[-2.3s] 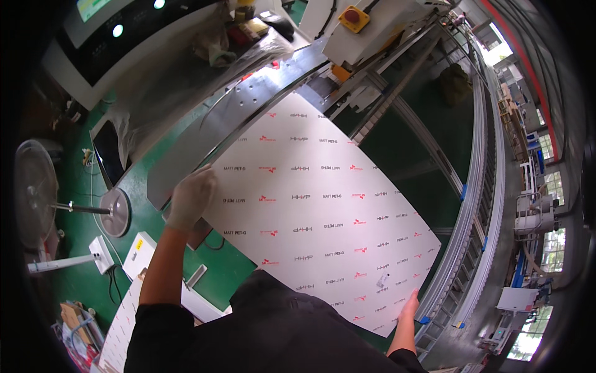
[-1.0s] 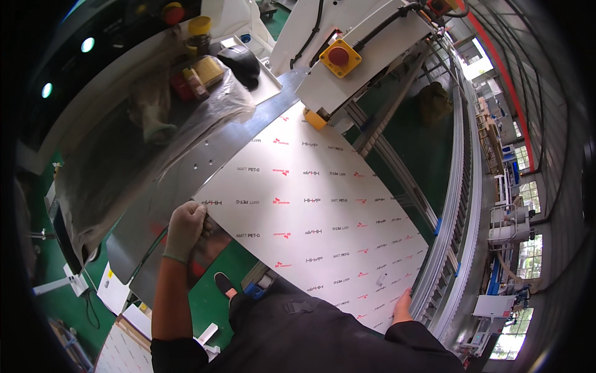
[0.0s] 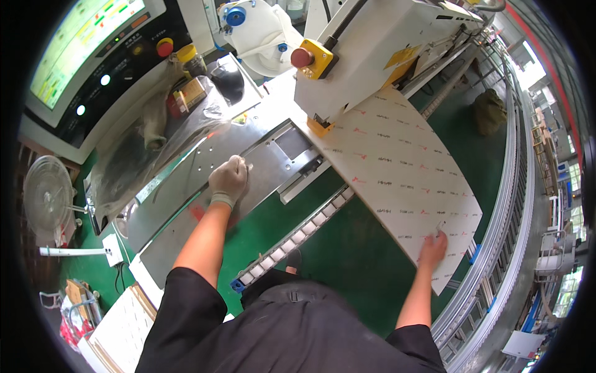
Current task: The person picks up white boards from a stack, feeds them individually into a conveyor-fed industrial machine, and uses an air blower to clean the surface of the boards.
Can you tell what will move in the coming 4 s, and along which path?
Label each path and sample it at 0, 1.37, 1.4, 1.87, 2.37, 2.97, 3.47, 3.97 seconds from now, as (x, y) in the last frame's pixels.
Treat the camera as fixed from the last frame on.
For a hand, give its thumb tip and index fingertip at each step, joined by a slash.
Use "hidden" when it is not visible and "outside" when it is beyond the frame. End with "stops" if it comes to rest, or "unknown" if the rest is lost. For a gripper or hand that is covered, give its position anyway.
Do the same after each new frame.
left hand: (242, 160)/(240, 166) outside outside outside outside outside outside outside
right hand: (430, 236)/(441, 232) (251, 329)/(243, 320) (250, 338)/(243, 329) outside outside outside (116, 368)/(119, 370) (93, 340)/(95, 333)

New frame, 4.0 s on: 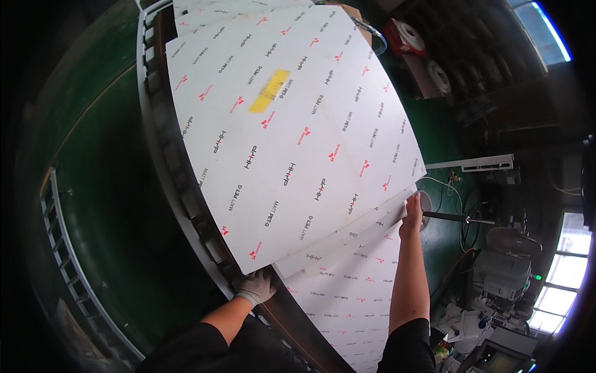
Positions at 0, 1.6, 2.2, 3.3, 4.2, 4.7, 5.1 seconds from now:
white board with yellow tape: (289, 126) (322, 150) (303, 152) (341, 281) (347, 288) (366, 303) (414, 325)
wide white printed board: (340, 241) (317, 267) (296, 251) (340, 345) (348, 344) (367, 347) (416, 359)
narrow white printed board: (359, 244) (322, 281) (300, 271) (335, 345) (340, 345) (357, 341) (391, 340)
narrow white printed board: hidden (327, 288) (307, 284) (346, 355) (350, 360) (370, 365) (406, 367)
left hand: (276, 289)/(265, 273) (199, 244)/(224, 234) (210, 240)/(220, 229) (277, 354)/(282, 339) (283, 360)/(289, 348) outside/(315, 358) outside/(363, 367)
right hand: (417, 196)/(409, 192) (356, 279)/(353, 275) (323, 270)/(309, 257) (354, 335)/(342, 328) (360, 340)/(347, 334) (383, 336)/(370, 332) (421, 332)/(407, 333)

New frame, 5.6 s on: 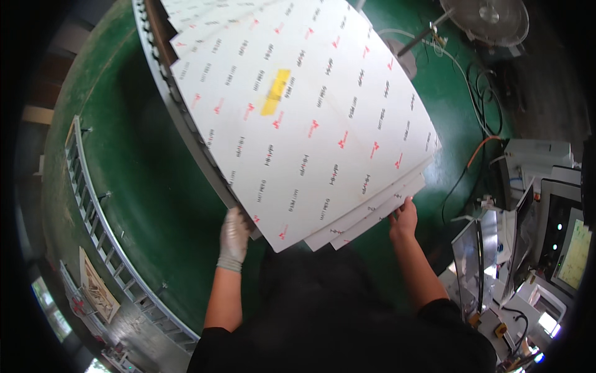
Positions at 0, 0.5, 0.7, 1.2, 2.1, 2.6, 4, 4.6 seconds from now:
white board with yellow tape: (303, 117) (222, 164) (262, 146) (200, 226) (289, 244) (297, 287) hidden outside
wide white printed board: (359, 213) outside stops
narrow white printed board: (372, 220) (124, 6) stops
left hand: (232, 208)/(248, 203) (262, 211)/(266, 204) (227, 231)/(232, 223) (186, 234)/(186, 221) (176, 231)/(180, 214) (172, 231)/(177, 211) (172, 218)/(189, 214) (171, 206)/(194, 211)
right hand: (408, 196)/(402, 194) (408, 209)/(414, 202) (426, 211)/(437, 205) (391, 210)/(379, 215) (375, 329)/(371, 318) (361, 332)/(354, 324) (322, 338)/(324, 329) (267, 315)/(274, 298)

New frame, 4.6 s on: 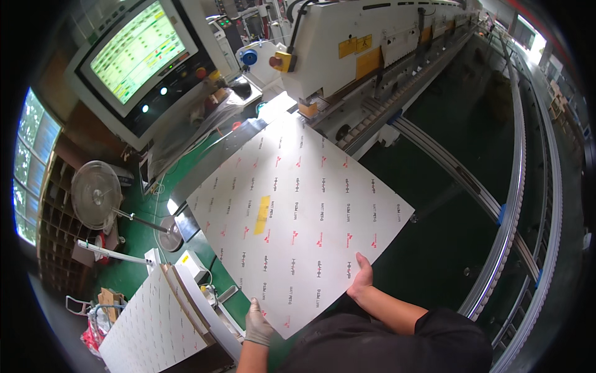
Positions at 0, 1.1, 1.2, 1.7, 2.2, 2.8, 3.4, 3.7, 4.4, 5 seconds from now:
white board with yellow tape: (291, 219) (298, 180) (307, 169) (365, 23) stops
wide white printed board: (158, 322) (158, 322) (158, 322) (123, 341) (134, 351) (138, 351) (131, 370) (118, 361) (105, 297) (92, 277)
left hand: (254, 297)/(268, 292) (194, 351)/(200, 355) (187, 356)/(194, 359) (166, 346)/(173, 342) (202, 366)/(213, 361) outside (146, 359)/(151, 351) (134, 333)/(143, 329) (126, 287)/(136, 291) (106, 247)/(110, 254)
right hand: (358, 254)/(345, 250) (352, 249)/(343, 242) (368, 245)/(358, 237) (268, 310)/(265, 316) (192, 335)/(198, 333) (210, 340)/(216, 342) (237, 370)/(238, 365) outside outside outside

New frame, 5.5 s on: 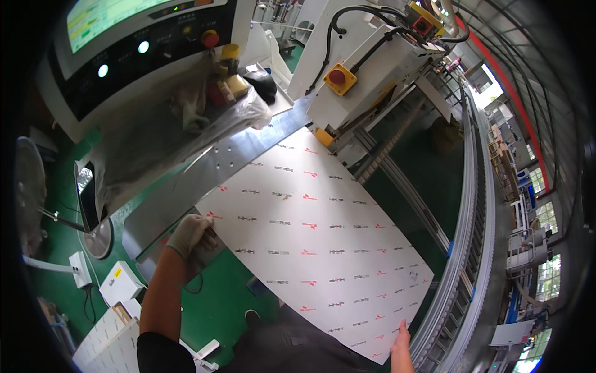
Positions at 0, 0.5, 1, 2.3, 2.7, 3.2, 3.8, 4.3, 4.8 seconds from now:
wide white printed board: (317, 238) (343, 211) (369, 191) (432, 148) stops
narrow white printed board: (112, 350) (112, 350) (112, 350) outside outside outside (280, 354) (299, 306) (289, 301)
left hand: (209, 217)/(212, 232) (253, 175)/(252, 189) (256, 156)/(256, 168) outside outside outside outside (261, 342)/(267, 334) (234, 240)/(229, 247)
right hand: (404, 320)/(396, 319) (420, 286)/(412, 288) (427, 249)/(438, 246) (265, 252)/(270, 239) (247, 363)/(242, 355) (279, 346)/(277, 344) (386, 301)/(380, 306) (410, 338)/(399, 337) (400, 367)/(391, 366)

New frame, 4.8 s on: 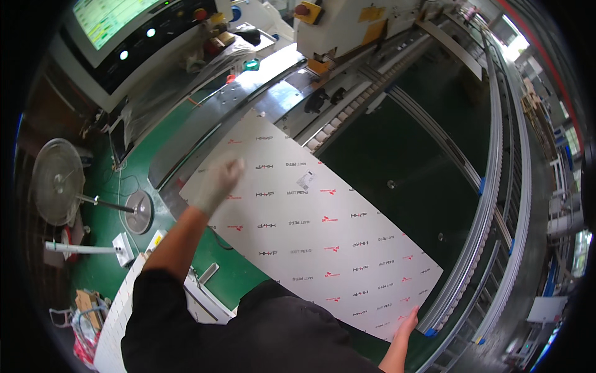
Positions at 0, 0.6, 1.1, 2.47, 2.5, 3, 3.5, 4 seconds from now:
narrow white printed board: (312, 228) (304, 209) (307, 205) (329, 206) (329, 207) (294, 204) (297, 205) (293, 216)
left hand: (241, 164)/(238, 171) (263, 105)/(261, 107) (259, 92)/(260, 99) (221, 233)/(223, 225) (221, 227)/(224, 220) (214, 210)/(229, 219) (222, 203)/(237, 207) (223, 186)/(242, 191)
right hand: (418, 307)/(410, 304) (415, 319)/(407, 317) (417, 321)/(409, 319) (424, 316)/(415, 312) (424, 316)/(415, 312) (431, 309)/(421, 305) (433, 300)/(425, 299) (418, 287)/(435, 291)

